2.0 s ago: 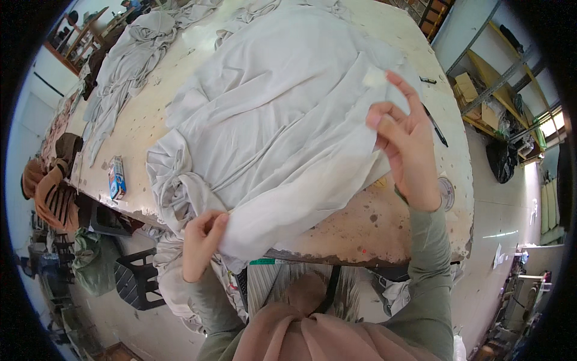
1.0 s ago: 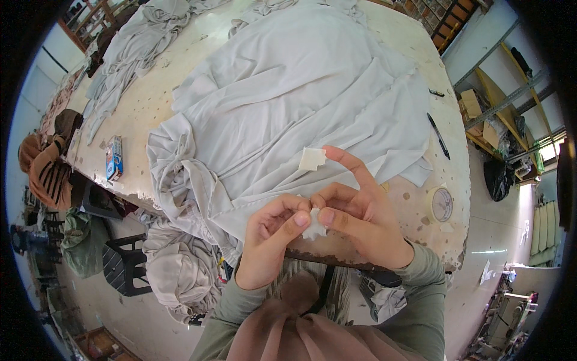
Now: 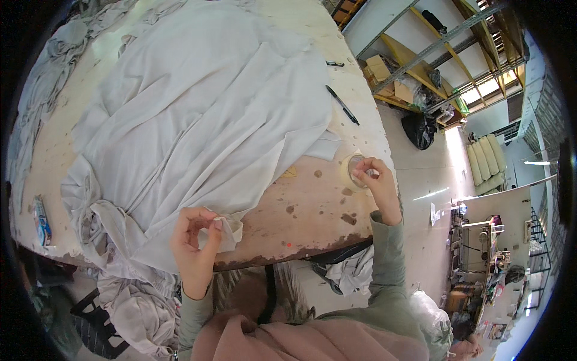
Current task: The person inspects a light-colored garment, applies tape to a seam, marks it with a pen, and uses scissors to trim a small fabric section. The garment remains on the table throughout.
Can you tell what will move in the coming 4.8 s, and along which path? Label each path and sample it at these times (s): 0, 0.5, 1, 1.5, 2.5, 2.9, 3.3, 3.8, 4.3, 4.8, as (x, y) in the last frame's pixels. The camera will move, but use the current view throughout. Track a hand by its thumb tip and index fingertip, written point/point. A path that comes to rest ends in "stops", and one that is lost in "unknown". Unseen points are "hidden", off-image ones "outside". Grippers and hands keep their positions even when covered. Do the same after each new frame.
light grey garment: (198, 126) (196, 133) (184, 125) (173, 136) (149, 143) (155, 147) (156, 148) (156, 150) (156, 150) (162, 149)
small piece of masking tape: (348, 165) (347, 176) stops
black thread snips: (335, 64) (335, 64) (335, 64) (335, 64) (240, 249) (247, 248) (246, 248) (230, 238) (218, 234) (231, 234)
left hand: (215, 226)/(210, 217) (211, 228)/(202, 221) (198, 208)/(193, 209) (208, 214)/(192, 211) (191, 265)/(180, 246) (193, 266)/(183, 248) (168, 265)/(178, 246) (181, 262)/(186, 251) (174, 262)/(183, 250) (193, 248)/(200, 235)
right hand: (358, 171)/(361, 164) (348, 174)/(357, 160) (342, 76)/(348, 65) (350, 69)/(354, 70) (211, 259)/(201, 243) (219, 264)/(207, 244) (219, 254)/(207, 243) (218, 260)/(207, 222) (214, 254)/(205, 218) (207, 245)/(207, 235)

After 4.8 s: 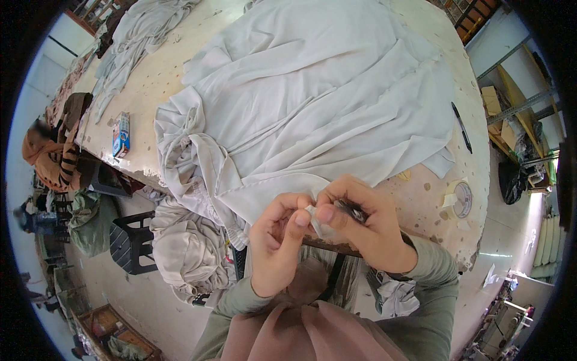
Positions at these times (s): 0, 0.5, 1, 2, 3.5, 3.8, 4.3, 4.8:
light grey garment: (307, 103) (306, 105) (305, 106) (306, 105) (294, 91) (298, 93) (303, 92) (304, 93)
black thread snips: (352, 211) (351, 202) (346, 197) (336, 240) hidden (469, 161) stops
left hand: (302, 211)/(311, 201) (291, 213)/(303, 202) (299, 212)/(308, 201) (301, 212)/(303, 202) (263, 179)/(242, 162) (289, 187)/(261, 162) (317, 195)/(287, 175) (314, 196)/(285, 174)
right hand: (321, 213)/(323, 203) (321, 211)/(324, 209) (324, 205)/(318, 208) (335, 226)/(321, 203) (469, 154)/(475, 154) (449, 117)/(446, 112) (317, 182)/(313, 181) (327, 186)/(323, 183)

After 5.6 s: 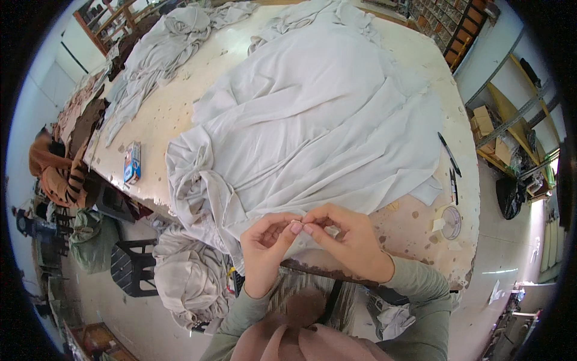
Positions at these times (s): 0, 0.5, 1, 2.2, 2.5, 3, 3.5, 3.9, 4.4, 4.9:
left hand: (295, 225)/(294, 218) (297, 224)/(297, 214) (299, 236)/(301, 225) (302, 233)/(304, 233) (305, 233)/(303, 226) (309, 227)/(308, 216) (306, 228)/(305, 220) (306, 237)/(305, 231) (310, 238)/(302, 220) (303, 239)/(304, 230)
right hand: (309, 228)/(307, 219) (314, 227)/(312, 215) (317, 237)/(310, 224) (322, 233)/(320, 222) (316, 233)/(318, 223) (325, 220)/(320, 208) (313, 223)/(317, 213) (330, 219)/(326, 214) (319, 241)/(318, 230) (325, 240)/(321, 229)

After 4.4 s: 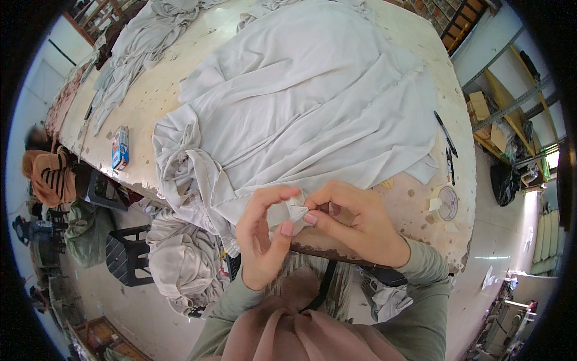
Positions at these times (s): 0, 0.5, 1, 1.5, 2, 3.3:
left hand: (301, 216)/(293, 196) (293, 217)/(295, 207) (299, 220)/(305, 213) (299, 218)/(294, 205) (302, 212)/(295, 202) (319, 229)/(306, 204)
right hand: (311, 219)/(310, 207) (317, 217)/(313, 206) (314, 224)/(313, 213) (314, 211)/(312, 199) (313, 201)/(305, 203) (327, 193)/(321, 191)

